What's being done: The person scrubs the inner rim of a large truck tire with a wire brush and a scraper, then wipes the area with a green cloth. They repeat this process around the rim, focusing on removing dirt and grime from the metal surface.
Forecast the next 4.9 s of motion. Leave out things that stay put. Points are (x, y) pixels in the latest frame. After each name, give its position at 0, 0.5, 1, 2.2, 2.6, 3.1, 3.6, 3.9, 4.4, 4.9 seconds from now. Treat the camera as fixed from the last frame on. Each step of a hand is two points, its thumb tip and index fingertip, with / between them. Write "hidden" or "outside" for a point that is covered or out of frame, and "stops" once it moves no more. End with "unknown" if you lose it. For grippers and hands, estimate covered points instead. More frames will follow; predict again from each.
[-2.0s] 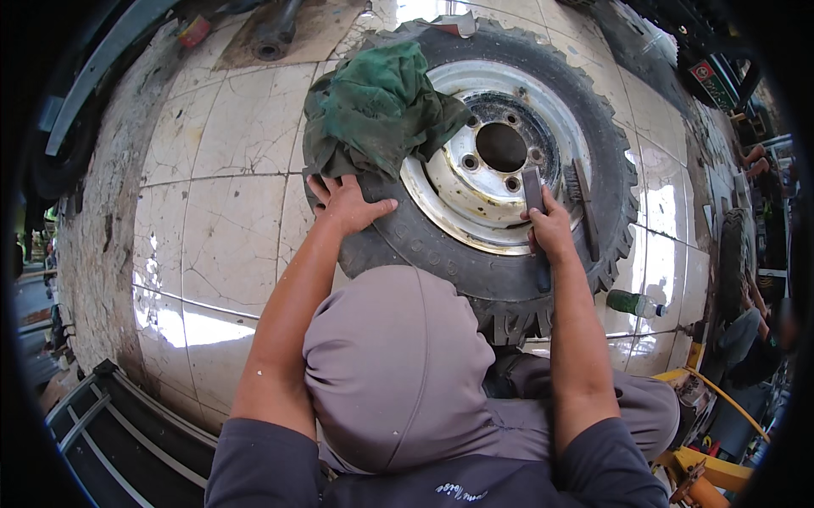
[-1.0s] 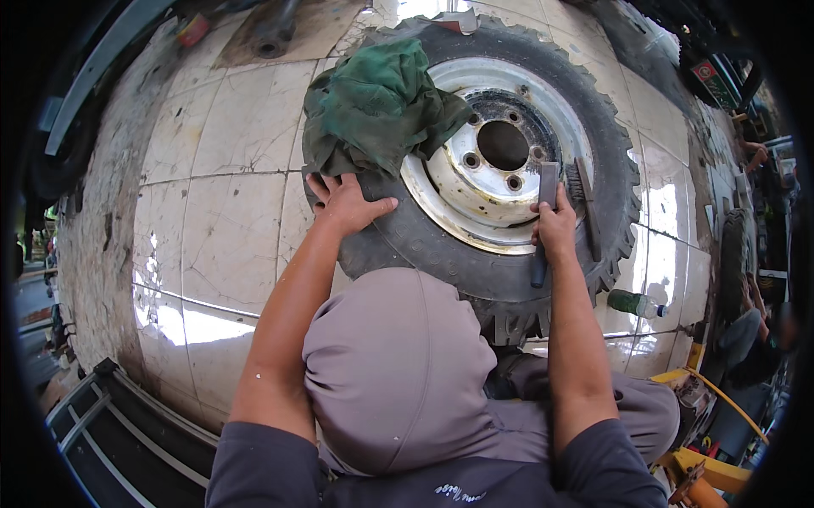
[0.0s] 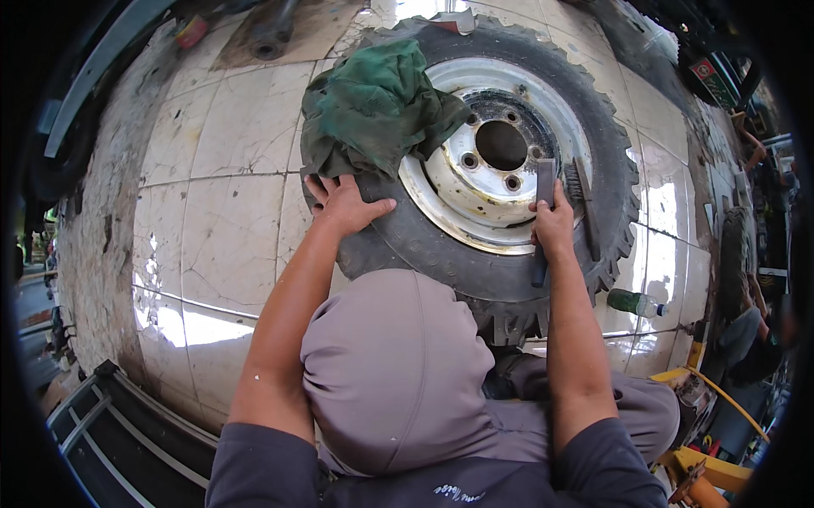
metal scraper with dark blue handle: (543, 221) (536, 222) (542, 223) (538, 223) (538, 223) (537, 225) (539, 225) (540, 223) (544, 220) (571, 208)
right hand: (537, 206)/(549, 180) (534, 207)/(546, 180) (538, 206)/(555, 184) (535, 203)/(552, 183) (534, 208)/(548, 184) (534, 209)/(547, 183) (536, 208)/(547, 181) (538, 207)/(548, 180) (539, 207)/(548, 182) (558, 185)/(569, 160)

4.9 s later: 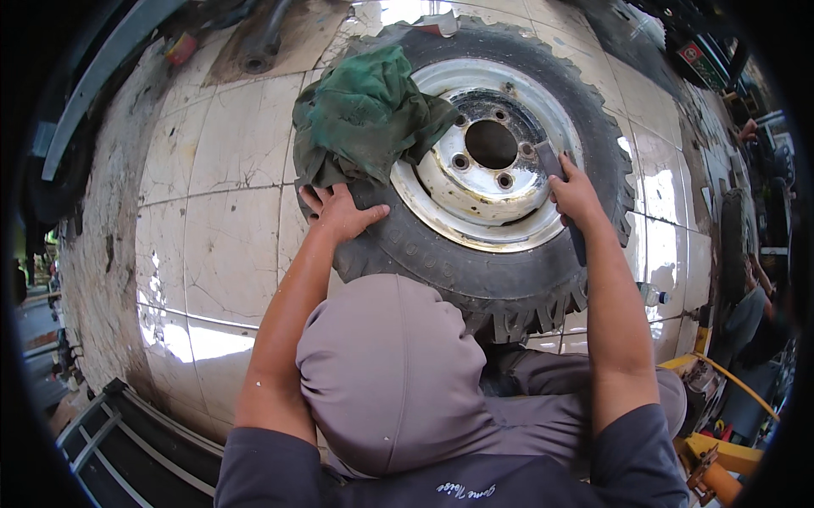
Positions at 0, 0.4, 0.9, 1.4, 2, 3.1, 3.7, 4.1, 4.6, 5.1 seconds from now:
metal scraper with dark blue handle: (565, 202) (532, 224) (528, 223) (528, 221) (529, 221) (527, 221) (511, 222) (514, 223) (514, 228) (526, 221)
right hand: (550, 180)/(560, 155) (530, 212)/(540, 185) (527, 206)/(538, 179) (527, 207)/(537, 177) (529, 207)/(537, 177) (528, 207)/(537, 182) (514, 208)/(531, 186) (514, 210)/(532, 186) (516, 212)/(529, 187) (522, 210)/(537, 185)

